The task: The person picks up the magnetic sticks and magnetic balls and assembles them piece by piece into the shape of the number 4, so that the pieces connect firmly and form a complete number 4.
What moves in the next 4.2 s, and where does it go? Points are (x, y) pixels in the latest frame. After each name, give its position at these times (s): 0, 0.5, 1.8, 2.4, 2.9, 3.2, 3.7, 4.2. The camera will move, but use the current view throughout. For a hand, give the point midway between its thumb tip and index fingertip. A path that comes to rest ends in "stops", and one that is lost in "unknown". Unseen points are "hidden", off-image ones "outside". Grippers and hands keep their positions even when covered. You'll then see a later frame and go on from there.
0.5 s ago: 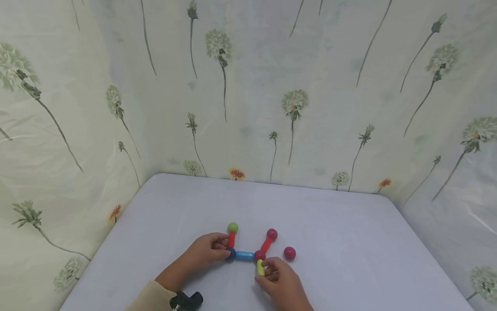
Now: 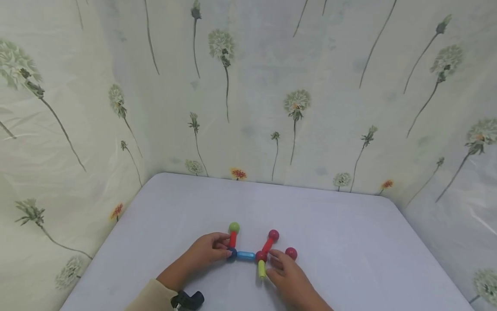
red magnetic ball: (291, 253) (291, 253) (291, 253) (291, 253) (289, 255) (285, 258) (272, 267) (267, 281)
right hand: (274, 256) (272, 254) (280, 241) (298, 246) (296, 252) (292, 255) (279, 263) (274, 274)

